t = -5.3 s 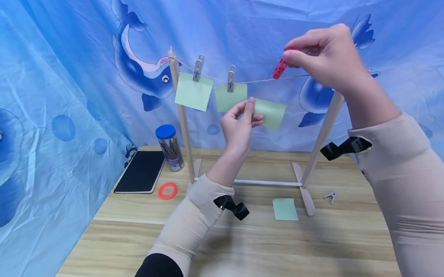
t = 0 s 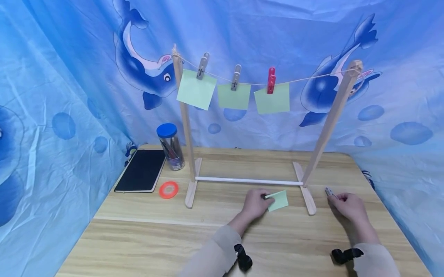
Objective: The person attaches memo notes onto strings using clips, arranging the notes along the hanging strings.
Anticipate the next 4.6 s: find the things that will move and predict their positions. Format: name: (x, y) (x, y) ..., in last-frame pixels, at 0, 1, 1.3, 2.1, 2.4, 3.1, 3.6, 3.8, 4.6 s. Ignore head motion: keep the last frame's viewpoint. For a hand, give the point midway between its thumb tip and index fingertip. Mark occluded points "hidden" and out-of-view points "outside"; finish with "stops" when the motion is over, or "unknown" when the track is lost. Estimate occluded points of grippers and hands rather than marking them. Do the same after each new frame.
green memo note: (277, 201) (271, 197) (269, 197) (267, 200) (268, 191) (278, 162) (294, 143) (301, 130) (313, 107)
gray clothespin: (330, 194) (337, 187) (333, 189) (334, 193) (336, 191) (347, 165) (368, 127) (371, 108) (327, 66)
left hand: (272, 201) (259, 197) (257, 196) (256, 196) (256, 192) (263, 158) (278, 136) (284, 123) (297, 97)
right hand: (333, 201) (341, 189) (335, 188) (327, 195) (331, 192) (349, 164) (372, 119) (373, 99) (327, 47)

